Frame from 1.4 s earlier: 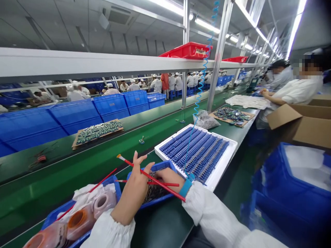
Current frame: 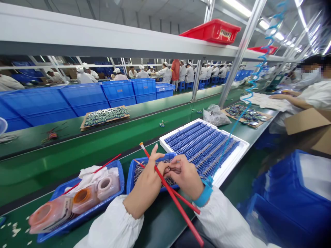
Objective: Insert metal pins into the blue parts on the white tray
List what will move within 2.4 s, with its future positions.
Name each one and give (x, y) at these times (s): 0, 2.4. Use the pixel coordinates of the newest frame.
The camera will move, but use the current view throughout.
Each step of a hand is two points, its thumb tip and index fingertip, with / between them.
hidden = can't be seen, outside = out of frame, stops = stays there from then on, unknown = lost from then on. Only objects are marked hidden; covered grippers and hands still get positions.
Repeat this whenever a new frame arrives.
pair of red-handled brushes: (170, 190) (162, 144)
left hand: (161, 169)/(168, 167) (177, 151)/(177, 153)
right hand: (170, 172)/(172, 165) (210, 141)/(209, 138)

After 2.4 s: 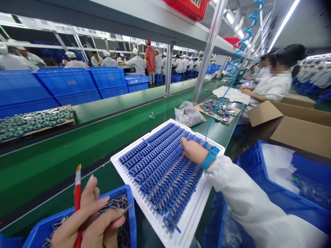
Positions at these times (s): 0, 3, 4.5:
pair of red-handled brushes: (78, 205) outside outside
left hand: (116, 206)/(117, 210) outside/(86, 239) (83, 233)/(99, 218)

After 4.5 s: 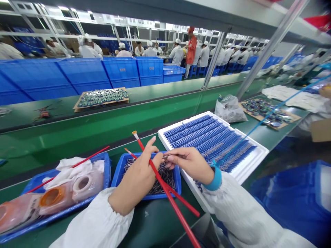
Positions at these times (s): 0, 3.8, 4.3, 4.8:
pair of red-handled brushes: (163, 186) hidden hidden (162, 167)
small bunch of metal pins: (167, 157) (224, 139) (223, 140) (217, 147)
right hand: (167, 158)/(162, 159) (224, 138)/(225, 139) (223, 138)/(225, 140) (217, 149)/(218, 148)

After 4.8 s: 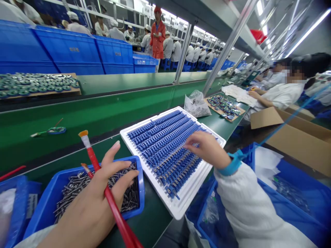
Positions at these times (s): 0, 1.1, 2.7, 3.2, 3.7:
pair of red-handled brushes: (108, 193) (110, 204) hidden hidden (174, 161)
small bunch of metal pins: (185, 146) hidden (194, 134) (191, 135) hidden
left hand: (126, 174)/(130, 165) (118, 187)/(133, 176) unknown
right hand: (184, 148)/(185, 147) (162, 182)/(162, 183) (195, 135)/(194, 135) (190, 133)/(192, 136) (165, 182)/(175, 136)

